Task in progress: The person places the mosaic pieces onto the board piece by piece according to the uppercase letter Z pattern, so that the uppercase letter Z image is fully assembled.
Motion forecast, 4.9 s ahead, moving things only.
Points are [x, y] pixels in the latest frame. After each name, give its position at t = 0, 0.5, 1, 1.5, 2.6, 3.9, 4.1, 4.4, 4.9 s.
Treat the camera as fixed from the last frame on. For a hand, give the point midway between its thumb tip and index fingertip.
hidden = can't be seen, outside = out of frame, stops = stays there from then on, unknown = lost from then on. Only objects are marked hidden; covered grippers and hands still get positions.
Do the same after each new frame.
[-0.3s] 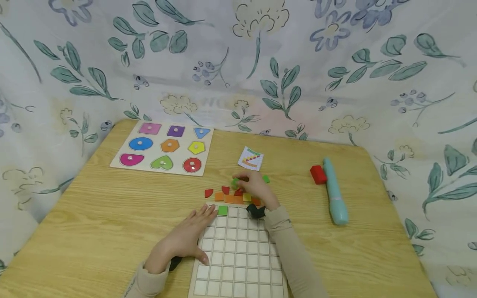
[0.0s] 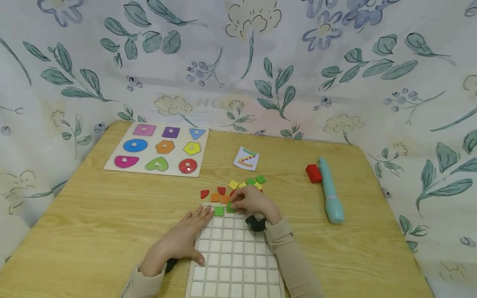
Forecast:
green square tile: [250, 181] [250, 181] [257, 180] [255, 182] [238, 209] stops
green square tile: [261, 180] [261, 180] [261, 180] [261, 180] [261, 180] [261, 182] [261, 182] [263, 181] [251, 200]
right hand: [225, 206] [223, 210] [244, 180] [251, 183] [235, 206] [258, 181] [255, 181] [256, 182] [247, 200]

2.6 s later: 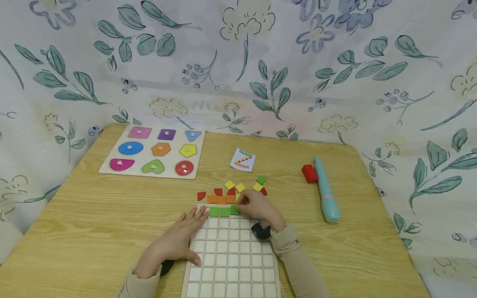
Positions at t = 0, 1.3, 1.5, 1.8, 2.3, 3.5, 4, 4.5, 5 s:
green square tile: [262, 180] [257, 183] [257, 183] [259, 182] [247, 201] [244, 213] stops
green square tile: [248, 193] [248, 193] [248, 193] [248, 193] [248, 193] [248, 193] [251, 194] [254, 213] [254, 214]
right hand: [232, 207] [254, 182] [251, 182] [252, 183] [243, 201] [242, 191] [247, 194] [250, 209] [250, 192]

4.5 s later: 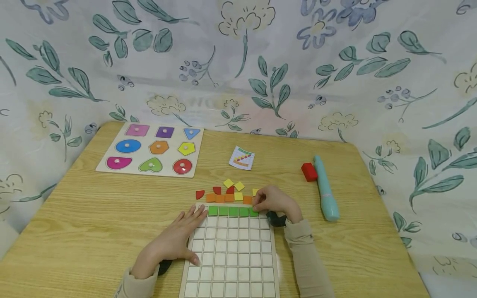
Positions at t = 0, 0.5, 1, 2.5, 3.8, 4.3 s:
yellow square tile: [255, 191] [256, 191] [257, 192] [250, 195] hidden [244, 224]
right hand: [249, 208] [249, 191] [250, 191] [243, 196] [236, 222] [236, 204]

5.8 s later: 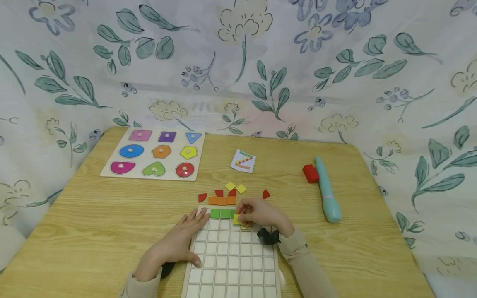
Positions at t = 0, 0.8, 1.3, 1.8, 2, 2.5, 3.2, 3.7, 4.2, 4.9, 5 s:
yellow square tile: [238, 219] [234, 237] stops
yellow square tile: [241, 189] [241, 189] [242, 191] [241, 195] [240, 195] [241, 195] [223, 243] [222, 248] stops
yellow square tile: [230, 186] [230, 186] [230, 186] [230, 186] [230, 186] [230, 186] [230, 186] [230, 186] [230, 188] [240, 193] [241, 193]
red quarter-circle tile: [233, 193] [233, 193] [233, 193] [233, 193] [233, 193] [233, 193] [233, 193] [233, 193] [231, 194] [241, 202] [241, 202]
right hand: [233, 217] [229, 234] [233, 196] [236, 192] [234, 196] [237, 196] [218, 241] [217, 227] [223, 191] [230, 195] [232, 195]

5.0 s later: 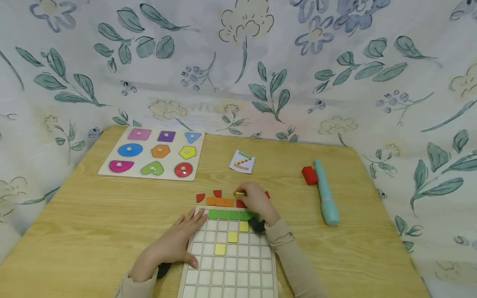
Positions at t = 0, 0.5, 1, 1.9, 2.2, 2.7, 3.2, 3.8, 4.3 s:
yellow square tile: [239, 194] [238, 218] [214, 259] [204, 262] [206, 261] stops
orange square tile: [259, 204] [259, 204] [259, 204] [259, 204] [259, 204] [261, 202] [268, 201] [209, 273] [208, 273]
right hand: [231, 196] [231, 219] [208, 258] [197, 262] [201, 255] [253, 196] [257, 202] [203, 270] [201, 265]

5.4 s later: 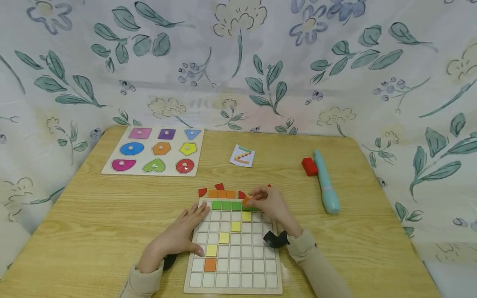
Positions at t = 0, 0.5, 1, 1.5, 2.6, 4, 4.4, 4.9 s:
orange square tile: [247, 202] [223, 265] stops
orange square tile: [231, 195] [231, 195] [231, 195] [233, 193] [234, 266] stops
orange square tile: [222, 194] [222, 194] [222, 194] [222, 194] [222, 194] [233, 202] [247, 263] [247, 265]
right hand: [242, 203] [217, 263] [219, 205] [226, 189] [225, 259] [231, 199] [242, 259] [221, 211]

